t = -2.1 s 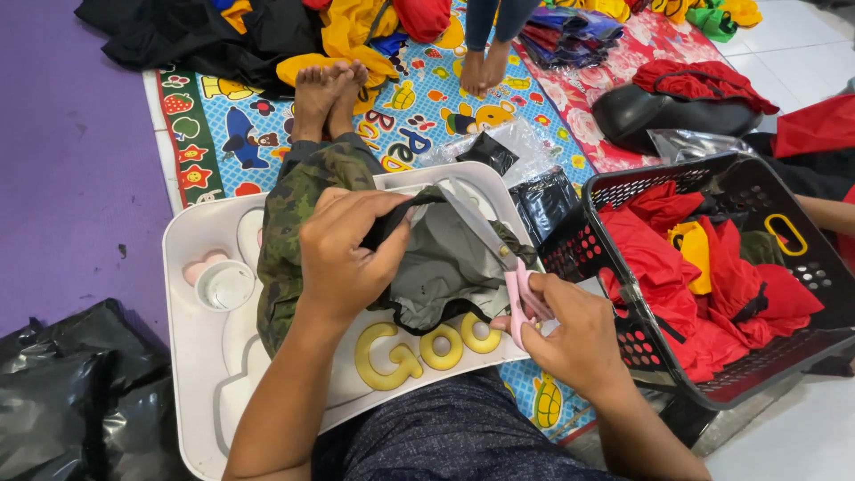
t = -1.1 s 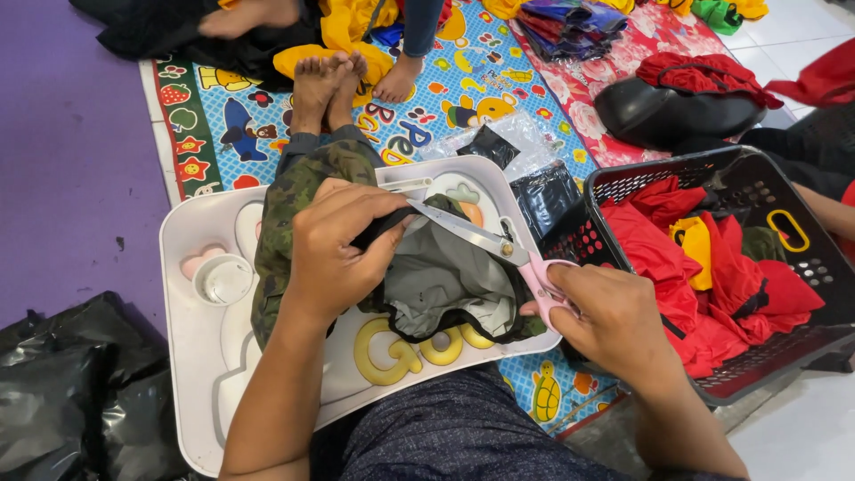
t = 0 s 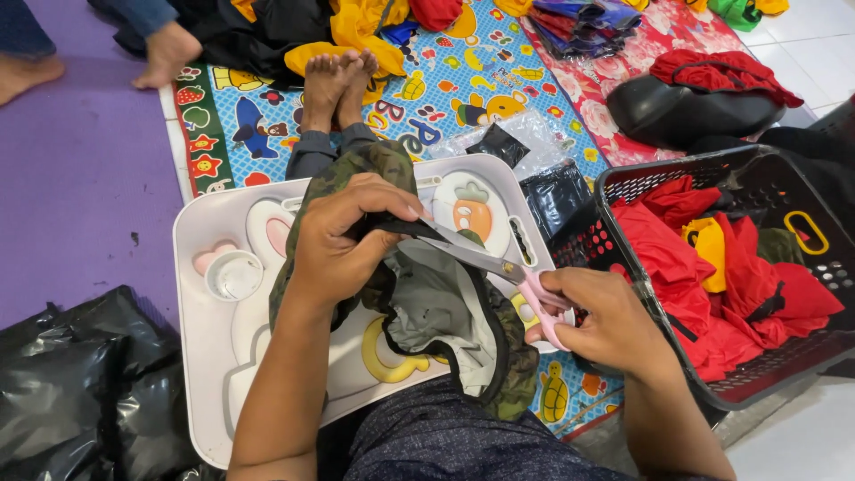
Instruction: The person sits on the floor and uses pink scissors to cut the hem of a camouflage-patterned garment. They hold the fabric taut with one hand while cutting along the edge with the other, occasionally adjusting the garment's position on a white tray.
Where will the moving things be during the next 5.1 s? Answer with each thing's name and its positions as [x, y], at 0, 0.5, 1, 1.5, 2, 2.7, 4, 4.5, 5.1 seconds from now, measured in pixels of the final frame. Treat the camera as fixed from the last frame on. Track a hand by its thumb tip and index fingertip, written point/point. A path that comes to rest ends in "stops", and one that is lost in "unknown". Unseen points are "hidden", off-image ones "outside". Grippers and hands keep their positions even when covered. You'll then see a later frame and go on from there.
pink-handled scissors: [509, 270] [503, 267] [518, 261] [535, 246] [519, 240] [517, 234] [507, 246] [510, 254] [556, 204]
camouflage garment: [414, 278] [418, 280] [414, 280] [412, 286] [413, 285] [418, 281] [399, 240] [398, 240] [404, 246]
left hand: [413, 223]/[412, 220] [416, 229]/[407, 224] [417, 227]/[406, 221] [410, 218]/[413, 210] [406, 209]/[411, 213] [408, 214]/[417, 210] [417, 211]/[410, 192] [413, 213]/[408, 194] [411, 202]/[417, 217]
right hand: [538, 322]/[537, 296] [533, 316]/[537, 295] [541, 316]/[550, 294] [541, 308]/[557, 271] [549, 284]/[561, 256] [559, 269]/[562, 253] [539, 302]/[546, 281] [527, 311]/[545, 277] [510, 268]/[535, 244]

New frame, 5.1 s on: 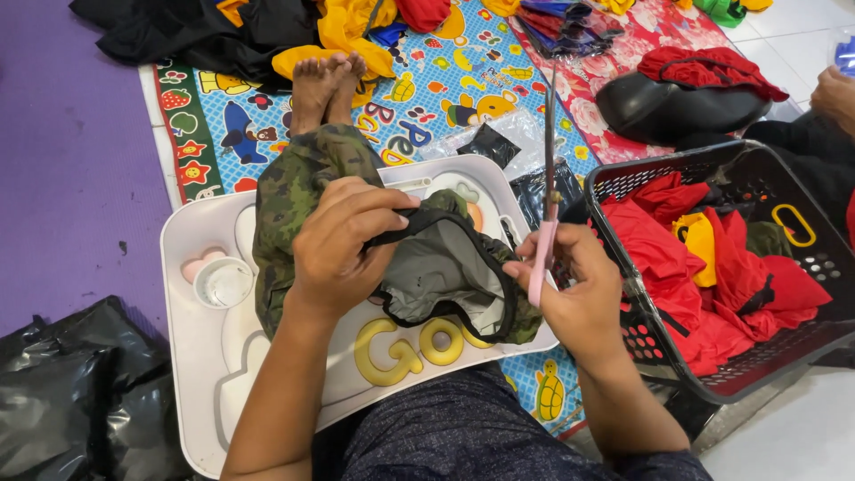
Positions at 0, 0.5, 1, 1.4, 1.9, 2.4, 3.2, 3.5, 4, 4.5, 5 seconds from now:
pink-handled scissors: [550, 203] [474, 248] [479, 255] [482, 250] [488, 244] [488, 246] [487, 247] [492, 247] [491, 247] [516, 210] [493, 258]
left hand: [405, 203]/[411, 218] [393, 203]/[406, 206] [385, 203]/[404, 216] [391, 205]/[414, 206] [391, 205]/[413, 197] [393, 202]/[414, 194] [401, 201]/[401, 183] [406, 196]/[406, 181] [410, 194]/[409, 184] [397, 198]/[410, 200] [398, 209]/[390, 218]
right hand: [505, 268]/[530, 244] [454, 316]/[477, 292] [474, 317]/[500, 291] [505, 308]/[514, 279] [517, 294]/[523, 275] [516, 298]/[521, 274] [514, 304]/[523, 279] [526, 298]/[531, 279] [522, 302]/[530, 278] [491, 281]/[504, 259] [492, 321]/[515, 287]

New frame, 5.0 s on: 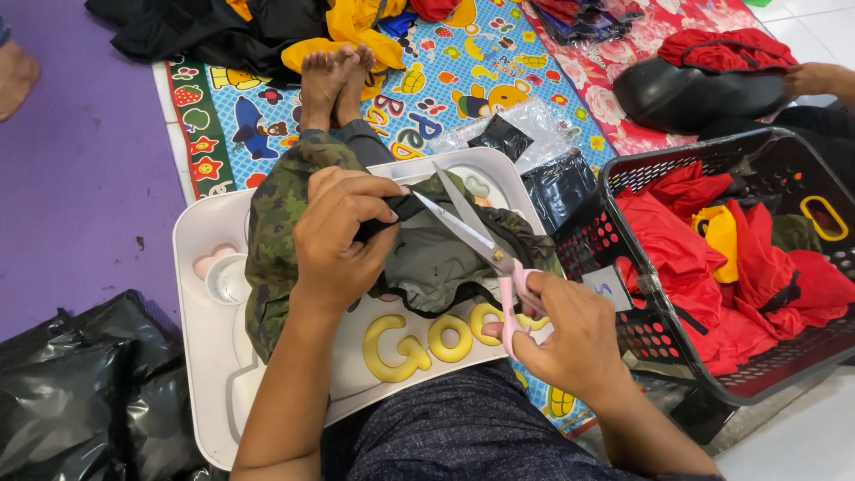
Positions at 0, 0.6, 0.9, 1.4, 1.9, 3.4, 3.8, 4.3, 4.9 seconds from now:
pink-handled scissors: [498, 257] [498, 264] [501, 261] [527, 254] [526, 246] [526, 246] [529, 244] [546, 233] [451, 154]
camouflage garment: [403, 240] [401, 239] [403, 238] [395, 244] [401, 265] [400, 269] [400, 269] [400, 276] [420, 283]
left hand: [400, 209]/[390, 219] [397, 208]/[385, 224] [396, 208]/[387, 225] [393, 206]/[392, 203] [398, 210]/[400, 203] [400, 215]/[399, 216] [400, 216]/[398, 214] [402, 202]/[406, 198] [425, 231]/[431, 239]
right hand: [498, 321]/[521, 287] [513, 318]/[531, 295] [528, 313]/[542, 290] [551, 311]/[563, 279] [569, 290]/[577, 257] [578, 279]/[582, 256] [581, 271]/[583, 250] [549, 292]/[569, 260] [457, 224]/[466, 204]

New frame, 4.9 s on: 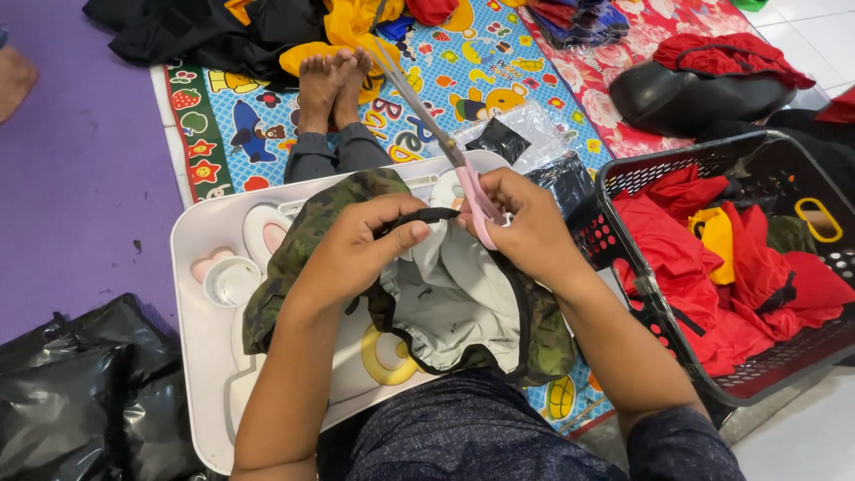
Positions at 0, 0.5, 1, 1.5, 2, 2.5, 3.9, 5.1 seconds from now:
pink-handled scissors: [452, 150] [531, 230] [517, 243] [522, 241] [550, 213] [473, 152] [513, 155] [525, 252]
camouflage garment: [421, 278] [414, 274] [413, 272] [409, 269] [410, 266] [413, 266] [414, 249] [405, 253]
left hand: [426, 226]/[432, 234] [412, 212]/[403, 230] [416, 219]/[405, 234] [418, 219]/[410, 234] [425, 222]/[418, 223] [424, 222]/[423, 217] [443, 264]/[443, 213] [418, 212]/[419, 195]
right hand: [458, 219]/[467, 199] [551, 284]/[567, 255] [557, 290]/[555, 266] [564, 279]/[566, 260] [551, 277]/[565, 245] [472, 214]/[492, 206] [473, 209]/[490, 193] [559, 296]/[568, 268]

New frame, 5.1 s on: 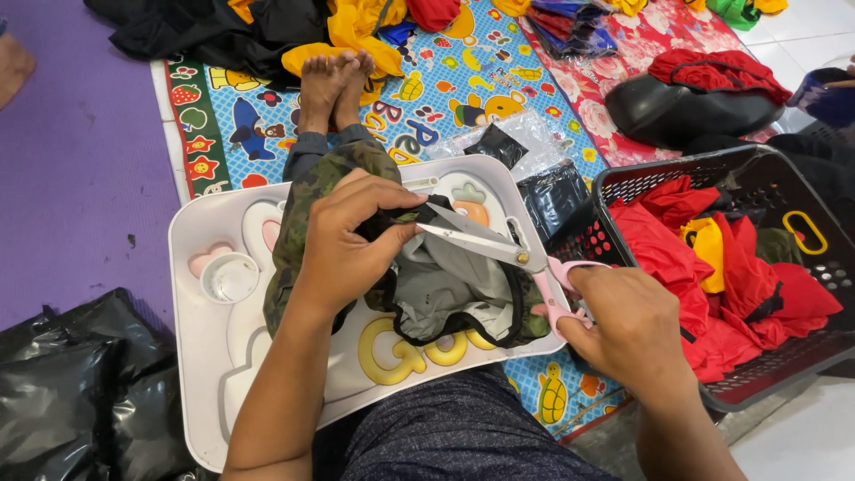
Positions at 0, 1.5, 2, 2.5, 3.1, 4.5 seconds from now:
pink-handled scissors: [524, 258] [530, 249] [537, 254] [508, 271] [533, 254] [510, 277]
camouflage garment: [407, 257] [411, 257] [412, 263] [415, 284] [415, 286] [414, 261]
left hand: [421, 216]/[424, 199] [421, 230]/[419, 204] [416, 216]/[426, 203] [416, 219]/[428, 210] [412, 220]/[422, 212] [398, 222]/[403, 221]
right hand: [557, 302]/[565, 274] [584, 280]/[590, 262] [541, 319]/[558, 285] [530, 329]/[538, 297] [534, 327]/[549, 297] [543, 344]/[549, 314]

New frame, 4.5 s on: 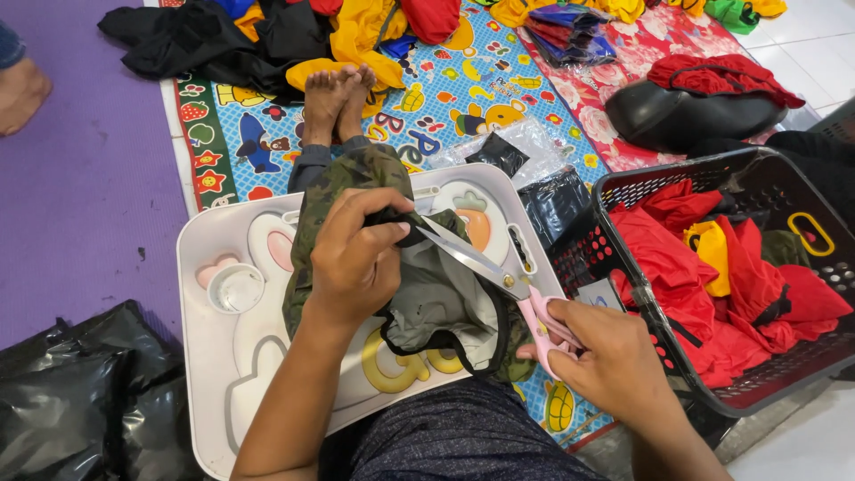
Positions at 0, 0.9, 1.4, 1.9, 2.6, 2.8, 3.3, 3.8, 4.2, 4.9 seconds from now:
pink-handled scissors: [509, 282] [509, 216] [506, 175] [491, 185] [486, 179] [489, 175] [511, 250] [510, 259] [514, 258] [517, 260]
camouflage garment: [412, 267] [432, 283] [443, 285] [441, 284] [433, 283] [434, 281] [404, 276] stops
left hand: [396, 229]/[400, 228] [434, 240]/[414, 223] [445, 257]/[429, 244] [444, 256]/[435, 222] [441, 239]/[436, 223] [445, 240]/[434, 230] [400, 211]/[393, 202] [412, 223]/[405, 215] stops
right hand: [544, 348]/[549, 318] [492, 294]/[507, 270] [465, 252]/[486, 226] [460, 246]/[476, 228] [451, 244]/[469, 226] [447, 245]/[465, 225] [531, 305]/[544, 280] [548, 313]/[550, 280] [555, 307]/[552, 277] [564, 306]/[557, 276]

